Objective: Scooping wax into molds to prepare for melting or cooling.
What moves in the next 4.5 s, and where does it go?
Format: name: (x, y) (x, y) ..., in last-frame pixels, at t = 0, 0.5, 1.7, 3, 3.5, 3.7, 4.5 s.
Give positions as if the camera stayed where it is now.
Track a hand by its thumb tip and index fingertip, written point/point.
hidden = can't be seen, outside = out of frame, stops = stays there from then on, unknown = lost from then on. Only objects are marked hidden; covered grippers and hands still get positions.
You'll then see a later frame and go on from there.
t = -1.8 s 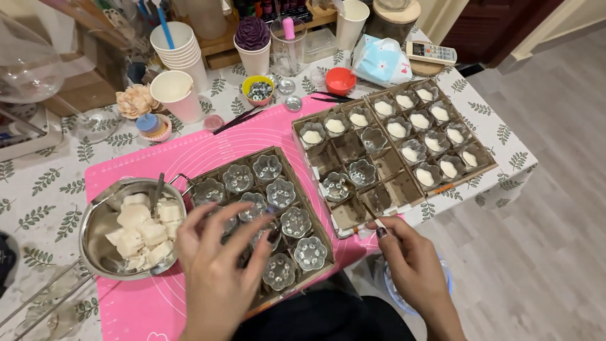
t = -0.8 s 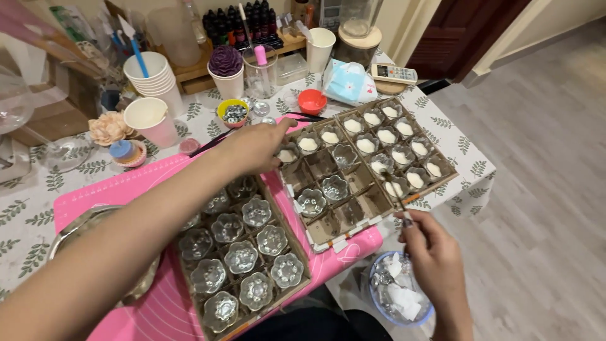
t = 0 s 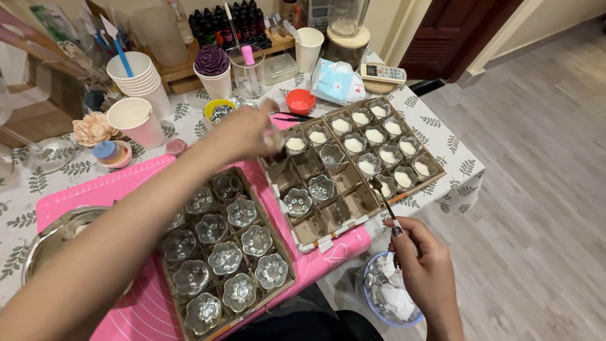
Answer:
flower-shaped glass cup with white wax: (271, 142) (133, 227) outside outside outside outside (12, 316)
small gold spoon: (386, 204) (294, 211) (2, 306) (49, 259) (6, 287) (18, 282) (34, 287)
left hand: (276, 149)/(272, 115) (133, 231)/(154, 215) (36, 289)/outside (51, 289)/outside (42, 279)/outside (39, 269)/outside (74, 288)/(37, 280)
right hand: (397, 235)/(389, 225) (316, 240)/(308, 227) (66, 334)/(57, 319) (76, 269)/(68, 258) (88, 287)/(35, 272) (94, 295)/(46, 272) (63, 276)/(74, 276)

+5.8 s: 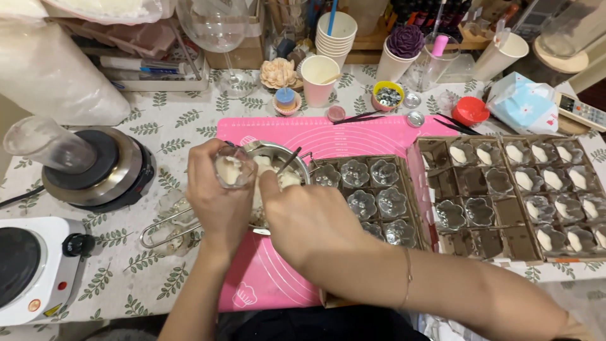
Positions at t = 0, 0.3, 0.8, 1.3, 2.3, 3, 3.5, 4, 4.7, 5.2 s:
flower-shaped glass cup with white wax: (233, 168) (237, 179) (245, 190) (241, 174) (236, 187) (235, 177) (243, 163) (243, 165) (246, 169) (262, 186)
small gold spoon: hidden (259, 171) (262, 186) (261, 188) (265, 178) (261, 173) (267, 180) (258, 171) (270, 172) (279, 171)
left hand: (246, 156)/(224, 146) (253, 172)/(238, 158) (266, 200)/(255, 179) (255, 168)/(233, 154) (261, 189)/(247, 169) (259, 188)/(249, 170) (258, 167)/(229, 142) (265, 172)/(237, 145) (272, 171)/(246, 148) (280, 196)/(270, 167)
right hand: (283, 209)/(279, 184) (282, 177)/(277, 179) (297, 202)/(302, 193) (292, 225)/(297, 219) (285, 179)/(304, 186) (282, 182)/(295, 181) (289, 209)/(295, 201) (285, 203)/(288, 194) (311, 200)/(311, 195) (297, 175)/(316, 177)

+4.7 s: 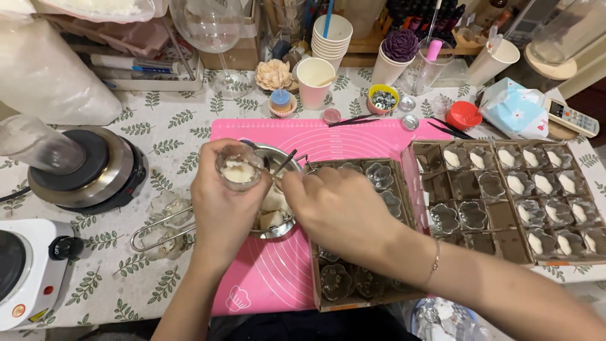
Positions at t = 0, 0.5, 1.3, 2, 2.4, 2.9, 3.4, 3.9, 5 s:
flower-shaped glass cup with white wax: (240, 168) (256, 186) (246, 199) (239, 182) (242, 181) (241, 177) (253, 178) (250, 185) (236, 175)
small gold spoon: (264, 171) (274, 170) (265, 192) (252, 176) (255, 189) (275, 174) (273, 187) (254, 175) (271, 179)
left hand: (266, 170)/(239, 147) (274, 196)/(263, 166) (270, 218)/(262, 185) (255, 201)/(244, 135) (266, 193)/(236, 164) (271, 193)/(251, 159) (275, 185)/(254, 159) (273, 190)/(246, 165) (257, 174)/(230, 146)
right hand: (306, 200)/(306, 194) (292, 175)/(311, 177) (315, 206)/(310, 187) (302, 183)/(290, 163) (310, 191)/(289, 174) (325, 182)/(305, 155) (317, 228)/(305, 204) (298, 196)/(297, 187) (310, 215)/(293, 177)

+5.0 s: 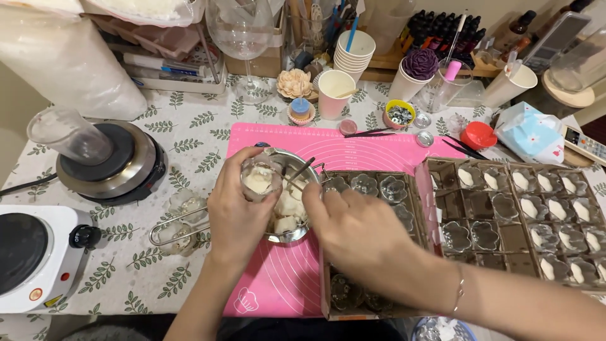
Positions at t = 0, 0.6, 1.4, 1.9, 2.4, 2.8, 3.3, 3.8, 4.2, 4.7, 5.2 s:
flower-shaped glass cup with white wax: (260, 179) (263, 184) (266, 175) (264, 173) (273, 193) (273, 170) (259, 171) (268, 182) (268, 181) (262, 175) (264, 177)
small gold spoon: (294, 186) (282, 176) (282, 182) (283, 180) (302, 183) (294, 177) (274, 178) (292, 175) (292, 178) (286, 183) (285, 183)
left hand: (279, 180)/(257, 151) (276, 182)/(266, 162) (288, 174)/(267, 155) (285, 172)/(265, 158) (295, 202)/(280, 178) (290, 182)/(262, 138) (280, 167)/(258, 152) (282, 179)/(271, 159) (282, 181)/(268, 160) (274, 182)/(261, 154) (269, 179)/(269, 154)
right hand: (331, 224)/(317, 186) (306, 188)/(308, 189) (318, 218)/(311, 189) (317, 220)/(312, 187) (320, 189)/(314, 191) (327, 214)/(323, 196) (302, 218)/(301, 197) (311, 184)/(313, 185) (309, 186)/(315, 202) (303, 193)/(303, 209) (301, 193)/(298, 210)

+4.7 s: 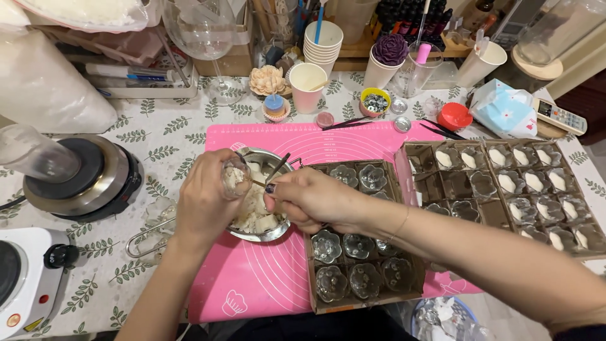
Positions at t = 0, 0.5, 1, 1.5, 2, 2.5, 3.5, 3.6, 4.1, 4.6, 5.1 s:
flower-shaped glass cup with white wax: (235, 178) (238, 180) (233, 170) (209, 191) (227, 197) (238, 205) (212, 194) (217, 193) (217, 184) (240, 199) (231, 191)
small gold spoon: (259, 184) (258, 184) (293, 176) (293, 208) (258, 199) (254, 209) (249, 198) (248, 196) (253, 183) (264, 194) (259, 198)
left hand: (249, 184)/(231, 157) (243, 181)/(239, 155) (246, 169)/(231, 152) (236, 189)/(205, 168) (250, 200)/(224, 174) (253, 206)/(235, 182) (238, 196)/(216, 171) (240, 197)/(222, 169) (240, 185)/(216, 166) (254, 199)/(242, 177) (248, 194)/(232, 172)
right hand: (276, 192)/(277, 208) (275, 192)/(273, 209) (307, 190)/(308, 192) (323, 232)/(323, 222) (281, 217)/(277, 200) (291, 236)/(287, 224) (265, 219)/(276, 211) (273, 207)/(278, 207) (282, 199)/(291, 205) (281, 192)/(300, 207) (279, 205)/(290, 224)

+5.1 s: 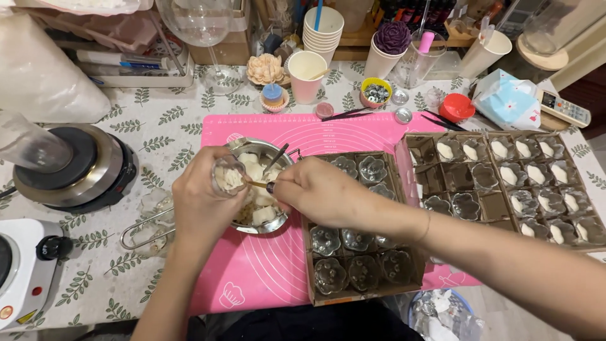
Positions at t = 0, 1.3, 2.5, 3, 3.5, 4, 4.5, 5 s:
flower-shaped glass cup with white wax: (228, 176) (223, 197) (237, 168) (234, 165) (232, 167) (228, 171) (224, 175) (235, 173)
small gold spoon: (258, 184) (254, 179) (263, 161) (259, 174) (259, 175) (257, 176) (261, 182) (276, 174)
left hand: (246, 180)/(229, 156) (227, 230)/(239, 212) (246, 182)/(245, 152) (250, 169)/(235, 146) (244, 169)/(234, 146) (247, 180)/(235, 151) (245, 188)/(237, 160) (226, 183)/(239, 152)
right hand: (278, 190)/(290, 210) (297, 179)/(298, 166) (304, 171)/(304, 163) (276, 185)/(293, 207) (275, 186)/(293, 201) (275, 185)/(288, 204) (279, 191)/(294, 206) (290, 184)/(300, 185)

